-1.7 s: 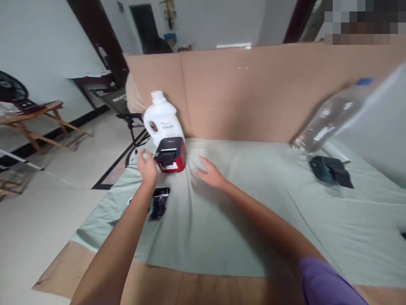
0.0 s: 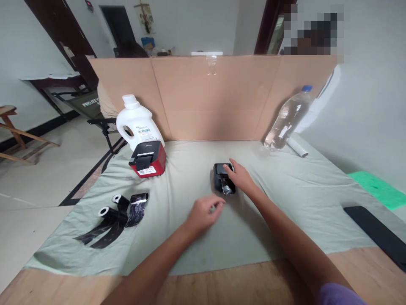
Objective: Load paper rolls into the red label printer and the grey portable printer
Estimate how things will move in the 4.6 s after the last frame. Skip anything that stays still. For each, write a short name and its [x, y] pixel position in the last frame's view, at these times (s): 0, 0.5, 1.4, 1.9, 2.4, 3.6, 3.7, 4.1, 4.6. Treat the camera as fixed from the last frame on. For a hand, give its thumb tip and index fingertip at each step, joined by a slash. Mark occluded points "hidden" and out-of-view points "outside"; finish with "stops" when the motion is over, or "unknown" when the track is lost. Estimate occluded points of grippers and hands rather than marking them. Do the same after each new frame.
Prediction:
black paper roll with narrow tail: hidden hidden hidden hidden [224, 176] [186, 186] [167, 195] [156, 201] [156, 201]
left hand: [221, 202]/[226, 202] [214, 172]/[214, 175] [215, 173]/[213, 176] [216, 169]/[213, 170] [218, 163]/[218, 163] [192, 184]/[187, 183] [173, 191]/[167, 191] [156, 188]/[146, 187] [123, 199]/[120, 194]
right hand: [224, 165]/[228, 159] [234, 168]/[229, 164] stops

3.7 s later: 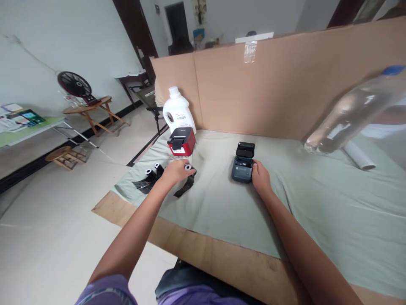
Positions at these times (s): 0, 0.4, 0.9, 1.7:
black paper roll with narrow tail: [189, 172] [181, 175] stops
black paper roll with white core: [159, 170] [158, 169] [158, 168] [250, 160]
left hand: [194, 170]/[189, 169] [182, 165]/[176, 163] [160, 167]/[158, 163] [251, 160]/[244, 147]

